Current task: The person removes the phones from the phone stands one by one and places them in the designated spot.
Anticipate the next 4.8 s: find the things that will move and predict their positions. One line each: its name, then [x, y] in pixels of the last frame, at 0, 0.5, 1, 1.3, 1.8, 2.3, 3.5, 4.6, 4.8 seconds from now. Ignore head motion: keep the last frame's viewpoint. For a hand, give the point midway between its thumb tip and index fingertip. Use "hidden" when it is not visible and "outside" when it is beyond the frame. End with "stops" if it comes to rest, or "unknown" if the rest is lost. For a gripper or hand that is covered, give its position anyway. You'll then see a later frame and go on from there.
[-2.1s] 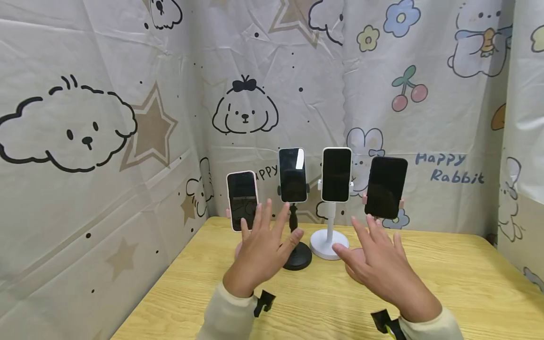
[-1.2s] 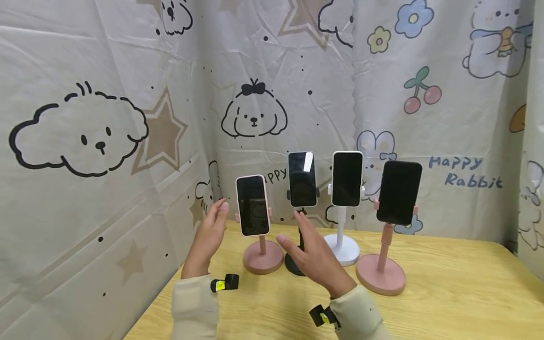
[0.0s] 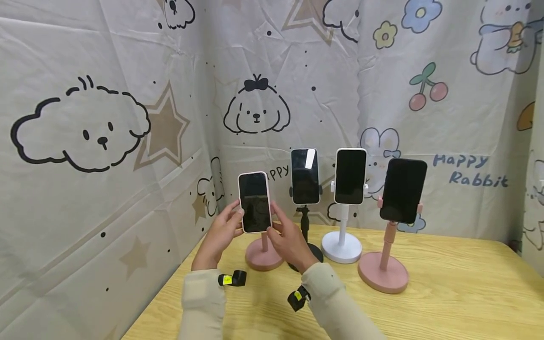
phone in pale pink case: [255, 202] [255, 203] [253, 208] [252, 211] [261, 215] [284, 228] [345, 252] stops
short pink phone stand: [264, 243] [265, 243] [263, 245] [262, 247] [264, 259] [281, 275] [336, 302] [345, 303] [344, 302]
left hand: [237, 203] [239, 206] [240, 212] [241, 219] [248, 224] [266, 239] [320, 263] stops
right hand: [264, 211] [265, 212] [262, 214] [261, 217] [269, 223] [291, 234] [350, 263] stops

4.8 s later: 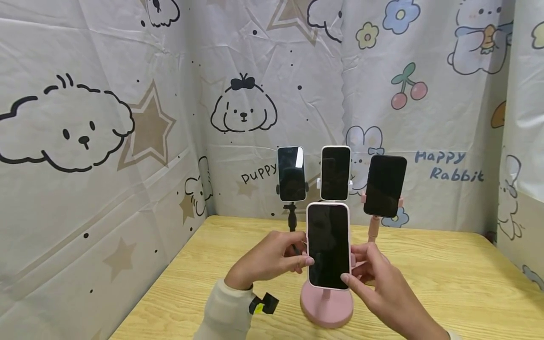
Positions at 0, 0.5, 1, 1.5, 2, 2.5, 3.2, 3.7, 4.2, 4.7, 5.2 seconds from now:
right hand: [335, 260] [332, 233] [320, 223] [319, 226] [320, 224] [322, 225] [326, 227] [327, 227] [326, 228] [326, 228] [324, 233]

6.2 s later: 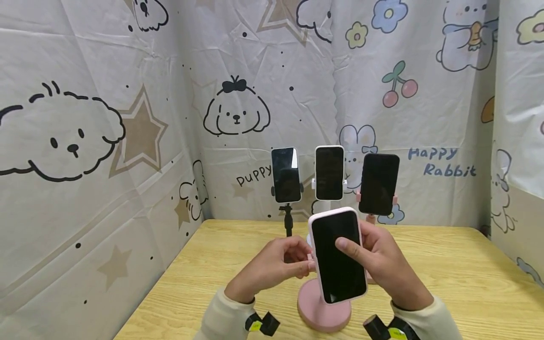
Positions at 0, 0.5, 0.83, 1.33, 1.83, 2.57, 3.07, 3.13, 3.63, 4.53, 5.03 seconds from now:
phone in pale pink case: [338, 255] [362, 240] [385, 231] [416, 225] [437, 223] [436, 233] [447, 250] [446, 252] [447, 269] [448, 288] [447, 290]
short pink phone stand: [321, 299] [323, 283] [318, 282] [306, 279] [281, 268] [247, 255] [237, 249] [236, 248] [228, 238] stops
left hand: [307, 258] [310, 261] [298, 258] [281, 252] [254, 243] [222, 229] [213, 222] [212, 221] [205, 214] stops
right hand: [329, 231] [354, 214] [377, 206] [406, 203] [429, 205] [431, 217] [441, 232] [441, 235] [442, 255] [446, 274] [451, 272]

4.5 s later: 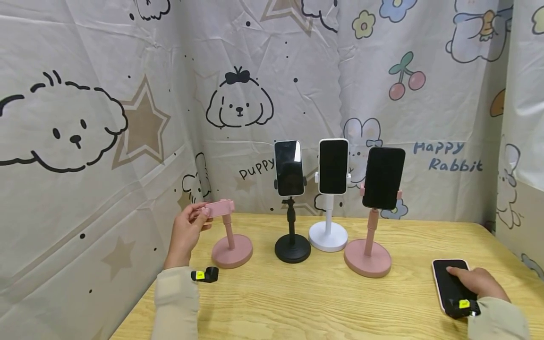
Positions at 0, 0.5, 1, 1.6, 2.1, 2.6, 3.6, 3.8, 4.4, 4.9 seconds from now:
left hand: [205, 205] [204, 206] [203, 206] [203, 205] [195, 201] [195, 192] [226, 189] [232, 190] [259, 195] [266, 186]

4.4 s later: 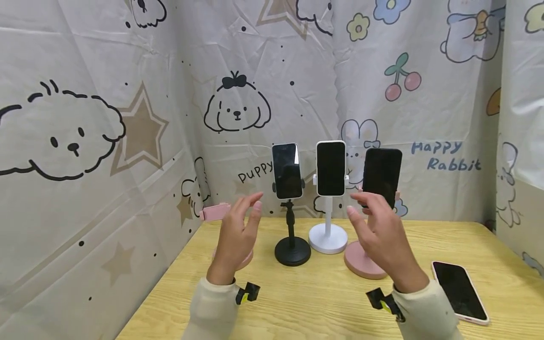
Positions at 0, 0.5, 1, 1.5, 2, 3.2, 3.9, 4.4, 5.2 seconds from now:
black phone stand: [291, 220] [291, 220] [291, 220] [291, 220] [290, 220] [305, 246] [319, 262] [327, 270] [325, 269]
phone in light blue case: [287, 171] [287, 171] [287, 171] [287, 171] [287, 172] [304, 190] [321, 202] [331, 209] [328, 209]
left hand: [256, 198] [264, 189] [262, 181] [262, 180] [263, 181] [275, 201] [285, 212] [295, 216] [296, 216]
right hand: [341, 201] [305, 191] [297, 185] [292, 184] [293, 184] [316, 208] [338, 220] [351, 224] [350, 223]

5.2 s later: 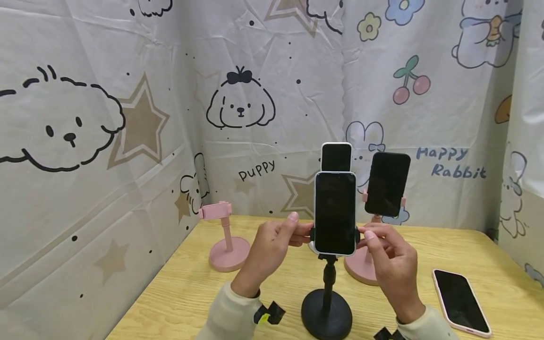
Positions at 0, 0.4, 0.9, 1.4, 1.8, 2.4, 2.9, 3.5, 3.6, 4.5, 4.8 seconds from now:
left hand: [301, 218] [306, 226] [309, 228] [309, 230] [309, 229] [306, 230] [306, 230] [307, 231] stops
right hand: [356, 228] [346, 214] [332, 205] [340, 199] [342, 198] [343, 198] [346, 198] [339, 203] stops

